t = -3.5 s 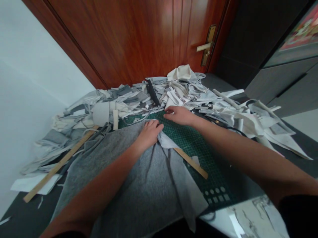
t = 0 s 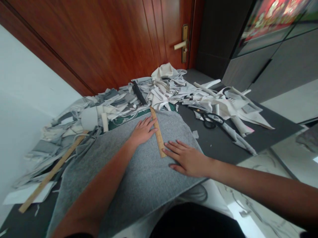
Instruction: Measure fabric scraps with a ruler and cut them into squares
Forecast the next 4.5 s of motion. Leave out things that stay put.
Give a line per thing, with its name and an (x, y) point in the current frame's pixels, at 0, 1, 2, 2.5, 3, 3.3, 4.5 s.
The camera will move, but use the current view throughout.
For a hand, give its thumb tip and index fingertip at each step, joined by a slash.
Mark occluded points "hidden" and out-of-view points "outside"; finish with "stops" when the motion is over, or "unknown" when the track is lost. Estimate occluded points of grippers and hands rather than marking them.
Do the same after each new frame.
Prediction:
pink tailor's chalk: hidden hidden hidden (236, 122) (162, 119) (163, 123) (154, 124)
left hand: (156, 129)/(156, 119) (158, 133)/(158, 126) (158, 136)/(159, 125) (161, 137)/(161, 127) stops

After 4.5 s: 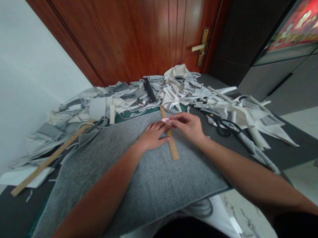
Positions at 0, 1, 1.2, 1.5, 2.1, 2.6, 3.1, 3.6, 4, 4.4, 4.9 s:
pink tailor's chalk: (166, 121) (171, 123) (170, 124) (170, 126) (170, 126) (170, 125) (173, 120) (172, 128) (171, 129) (171, 127) (169, 122)
right hand: (168, 122)/(169, 119) (170, 123)/(169, 124) (169, 125)/(168, 126) (171, 129)/(167, 128) (171, 130)/(166, 129) (170, 128)/(165, 127) (173, 122)/(171, 121) (171, 131)/(168, 130) (172, 134)/(168, 128) (172, 133)/(167, 127) (169, 128)/(165, 122)

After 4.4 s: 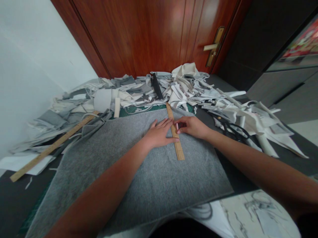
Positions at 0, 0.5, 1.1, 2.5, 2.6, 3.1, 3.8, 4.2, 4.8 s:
pink tailor's chalk: (177, 126) (175, 121) (174, 113) (173, 103) (174, 102) (175, 116) (175, 119) (176, 120) (177, 123)
right hand: (177, 132)/(173, 125) (175, 126)/(171, 120) (173, 118)/(171, 112) (173, 106)/(172, 103) (173, 102)/(175, 102) (174, 117)/(174, 118) (175, 121)/(173, 118) (176, 122)/(174, 121) (177, 126)/(175, 123)

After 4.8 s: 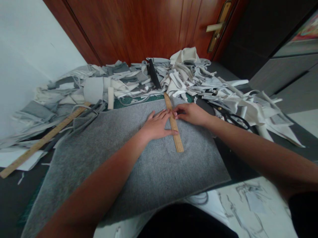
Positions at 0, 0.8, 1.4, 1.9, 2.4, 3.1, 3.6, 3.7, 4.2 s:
short wooden ruler: (173, 123) (174, 123) (174, 122) (175, 122) (178, 130) (181, 143) stops
pink tailor's chalk: (175, 114) (180, 129) (186, 144) (189, 148) (189, 147) (189, 146) (198, 166) (200, 169) (199, 149)
left hand: (178, 132)/(173, 113) (179, 131)/(173, 113) (178, 129)/(174, 112) (179, 131)/(174, 112) (181, 141)/(176, 121) (187, 159)/(180, 135) stops
right hand: (176, 117)/(174, 115) (182, 133)/(179, 130) (187, 148)/(184, 145) (189, 155)/(184, 146) (189, 153)/(186, 145) (190, 152)/(185, 144) (199, 175)/(193, 167) (201, 178)/(194, 170) (203, 155)/(196, 153)

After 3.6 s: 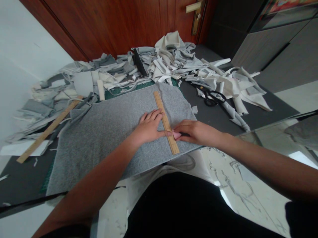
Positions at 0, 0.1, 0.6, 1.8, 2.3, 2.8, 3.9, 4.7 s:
pink tailor's chalk: (176, 135) (178, 136) (176, 121) (170, 124) (172, 130) (174, 134) (183, 155) (186, 159)
right hand: (177, 141)/(173, 137) (178, 142)/(174, 138) (179, 125)/(174, 125) (172, 128)/(166, 124) (174, 134)/(169, 130) (175, 138)/(170, 133) (186, 161)/(177, 153) (190, 167)/(182, 161)

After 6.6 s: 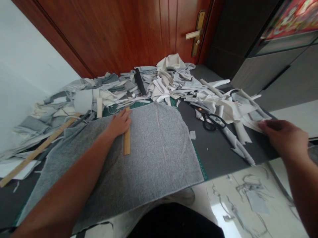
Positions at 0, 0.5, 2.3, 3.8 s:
pink tailor's chalk: (262, 124) (260, 125) hidden (287, 152)
black scissors: (208, 118) (208, 118) (214, 122) outside
left hand: (129, 119)/(131, 111) (130, 114)/(131, 108) (174, 194)/(184, 197) (181, 195)/(180, 185)
right hand: (260, 124)/(264, 126) (255, 127)/(259, 125) (212, 124)/(216, 126) outside

